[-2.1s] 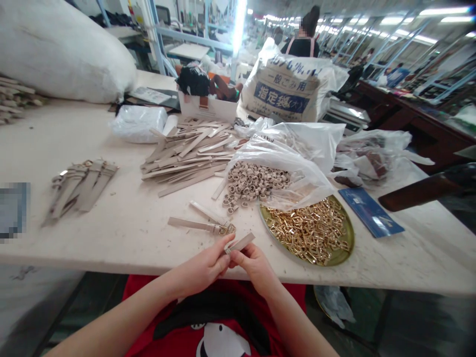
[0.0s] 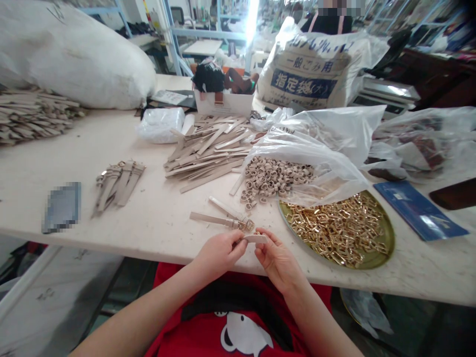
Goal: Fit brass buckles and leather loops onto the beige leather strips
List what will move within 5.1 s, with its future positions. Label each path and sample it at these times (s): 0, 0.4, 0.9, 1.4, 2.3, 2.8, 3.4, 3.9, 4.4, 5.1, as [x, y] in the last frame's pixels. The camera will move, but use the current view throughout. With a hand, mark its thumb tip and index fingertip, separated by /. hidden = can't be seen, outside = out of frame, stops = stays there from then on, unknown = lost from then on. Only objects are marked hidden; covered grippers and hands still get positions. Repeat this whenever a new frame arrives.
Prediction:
beige leather strip: [251, 239] [248, 244] [257, 239] [255, 243] [255, 247] [254, 250] [257, 242] [246, 227] stops
brass buckle: [262, 241] [263, 236] [256, 237] [247, 244] [248, 250] [249, 253] [248, 246] [247, 237] [247, 229] hidden
small beige leather loop: hidden hidden hidden hidden hidden hidden hidden [267, 199] [257, 216] [256, 225]
left hand: [246, 244]/[245, 251] [242, 249]/[238, 259] [254, 248]/[254, 252] [252, 247]/[247, 252] [251, 255]/[245, 262] [257, 261]/[247, 264] [254, 252]/[249, 259] [246, 232]/[246, 238] [242, 227]/[241, 235] [245, 230]/[245, 236]
right hand: [265, 234]/[262, 228] [265, 235]/[262, 230] [256, 243]/[255, 240] [257, 247]/[257, 254] [255, 251]/[256, 257] [255, 252]/[257, 259] [252, 244]/[256, 249] [267, 204]/[264, 205] [259, 213]/[262, 219] [257, 224]/[259, 228]

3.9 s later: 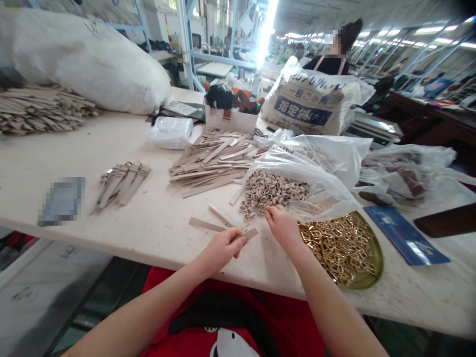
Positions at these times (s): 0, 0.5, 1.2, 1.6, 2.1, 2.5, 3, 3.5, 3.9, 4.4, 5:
beige leather strip: [245, 236] [241, 233] [244, 234] [245, 246] [242, 246] [242, 246] [245, 255] [244, 260] [243, 267] [246, 273] [244, 274]
brass buckle: [246, 246] [246, 238] hidden hidden [247, 245] [248, 246] [254, 250] [261, 254] [262, 262] [263, 269] [263, 273]
small beige leather loop: [266, 211] [256, 226] [255, 235] [251, 244] [245, 245] [244, 245] [250, 255] [254, 255] [251, 263] [253, 270] [251, 272]
left hand: [246, 241]/[245, 247] [242, 236]/[240, 243] [245, 240]/[244, 245] [245, 250]/[242, 256] [241, 250]/[246, 248] [242, 250]/[239, 245] [249, 256]/[246, 257] [251, 269]/[251, 258] [251, 270]/[247, 273] [252, 277]/[249, 279] [248, 272]/[242, 284]
right hand: [266, 217]/[263, 217] [258, 224]/[261, 230] [257, 235]/[257, 238] [256, 243]/[251, 239] [251, 244]/[248, 240] [256, 245]/[249, 246] [254, 253]/[249, 256] [251, 254]/[253, 253] [251, 263]/[251, 262] [255, 273]/[252, 274] [256, 272]/[254, 269]

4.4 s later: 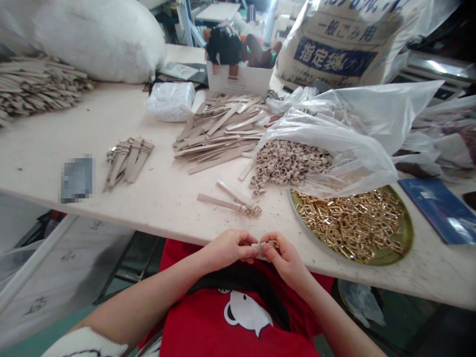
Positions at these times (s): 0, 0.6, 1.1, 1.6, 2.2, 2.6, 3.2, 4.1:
beige leather strip: [254, 247] [253, 248] [252, 247] [249, 239] [226, 214] [222, 210] stops
brass buckle: [273, 244] [273, 248] [270, 248] [261, 238] [254, 220] [253, 220] [253, 220] hidden
small beige leather loop: [263, 246] [260, 247] [259, 246] [255, 238] [247, 219] [247, 218] [247, 218] hidden
beige leather strip: [215, 162] [215, 162] [215, 162] [215, 162] [208, 160] [227, 169] [239, 253] [239, 243]
left hand: [261, 251]/[258, 252] [257, 247]/[250, 257] [257, 246]/[251, 257] [252, 240]/[244, 249] [213, 166]/[211, 165] [229, 182]/[222, 184] [264, 239]/[269, 237] [257, 224]/[264, 218]
right hand: [264, 248]/[261, 248] [265, 247]/[263, 243] [264, 245]/[262, 241] [260, 237]/[258, 238] [256, 215]/[258, 212] [265, 212]/[258, 214] [288, 215]/[283, 217] [284, 180]/[284, 181]

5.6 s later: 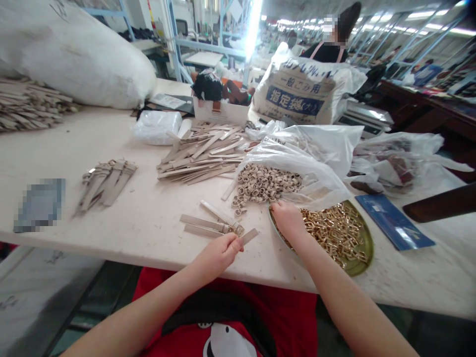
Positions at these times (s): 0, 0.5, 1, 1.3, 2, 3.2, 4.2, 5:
beige leather strip: [235, 245] [229, 238] [228, 240] [235, 244] [235, 243] [225, 257] [233, 250] [233, 251]
small beige leather loop: [241, 240] [233, 235] [231, 239] [236, 244] hidden hidden hidden hidden
brass buckle: [273, 207] [271, 214] [245, 239] [248, 240] [261, 244] [244, 243] [238, 243] [240, 250]
left hand: [241, 236]/[240, 250] [242, 238]/[240, 245] [242, 244]/[241, 242] [246, 247]/[242, 246] [240, 244]/[237, 253] [246, 245]/[239, 258] [241, 249]/[238, 255] [239, 247]/[237, 254]
right hand: [278, 211]/[275, 212] [272, 217]/[273, 220] [243, 236]/[245, 240] [243, 238]/[243, 236] [258, 227]/[256, 220] [246, 224]/[241, 220] [242, 248]/[243, 242] [246, 243]/[243, 248]

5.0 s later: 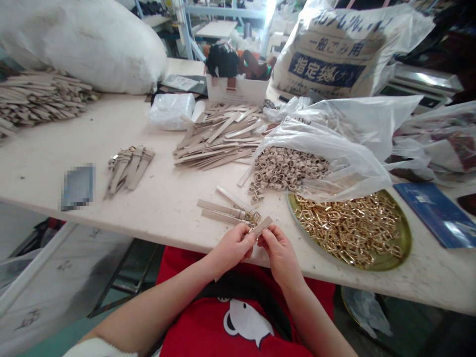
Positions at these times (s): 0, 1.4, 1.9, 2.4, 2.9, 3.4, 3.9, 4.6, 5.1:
beige leather strip: [251, 237] [243, 218] [253, 228] [254, 230] [253, 238] [250, 241] [254, 251] [236, 212] [232, 197]
small beige leather loop: hidden hidden hidden [247, 227] [249, 237] [253, 240] [259, 251] [245, 213] [244, 208]
brass buckle: [257, 236] [253, 220] [254, 227] [255, 233] [262, 233] [273, 235] [272, 249] [254, 211] [250, 214]
small beige leather loop: hidden [266, 198] [263, 223] [257, 231] [260, 239] [266, 237] [265, 248] [250, 212] [247, 210]
left hand: [256, 234]/[254, 240] [248, 214]/[248, 223] [256, 229]/[253, 240] [251, 234]/[255, 225] [258, 239]/[253, 238] [259, 249]/[255, 239] [263, 252]/[260, 254] [242, 211]/[242, 210] [218, 170]/[217, 169]
right hand: [263, 230]/[260, 234] [264, 200]/[263, 203] [263, 222]/[256, 227] [269, 228]/[262, 235] [262, 236]/[259, 240] [259, 237]/[262, 233] [262, 249]/[261, 249] [254, 213]/[250, 205] [253, 213]/[250, 206]

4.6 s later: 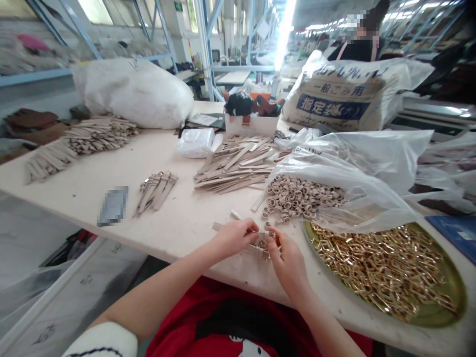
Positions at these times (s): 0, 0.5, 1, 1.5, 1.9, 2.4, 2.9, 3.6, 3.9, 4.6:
beige leather strip: [252, 237] [247, 222] [244, 224] stops
beige leather strip: hidden [229, 202] [267, 255] [265, 271] [264, 274] [256, 257] [269, 264] [260, 260] stops
small beige leather loop: hidden hidden hidden [306, 211] [296, 224] [288, 241] [278, 263] [268, 252] [267, 247] [261, 251]
brass buckle: hidden hidden hidden hidden hidden hidden hidden [315, 223] [312, 227] [281, 254]
left hand: [258, 236]/[258, 235] [235, 194]/[234, 193] [266, 264]/[268, 265] [274, 271]/[279, 257] [276, 268]/[279, 260] [272, 243]/[278, 253] [273, 266]/[273, 274] [274, 257]/[275, 260] [275, 253]/[274, 256] [276, 253]/[273, 256]
right hand: [270, 240]/[266, 231] [268, 239]/[266, 232] [320, 231]/[317, 229] [309, 214]/[311, 215] [298, 225]/[298, 222] [293, 242]/[289, 237] [282, 263]/[279, 256] [324, 230]/[319, 232] [313, 232]/[314, 235] [279, 255]/[276, 244]

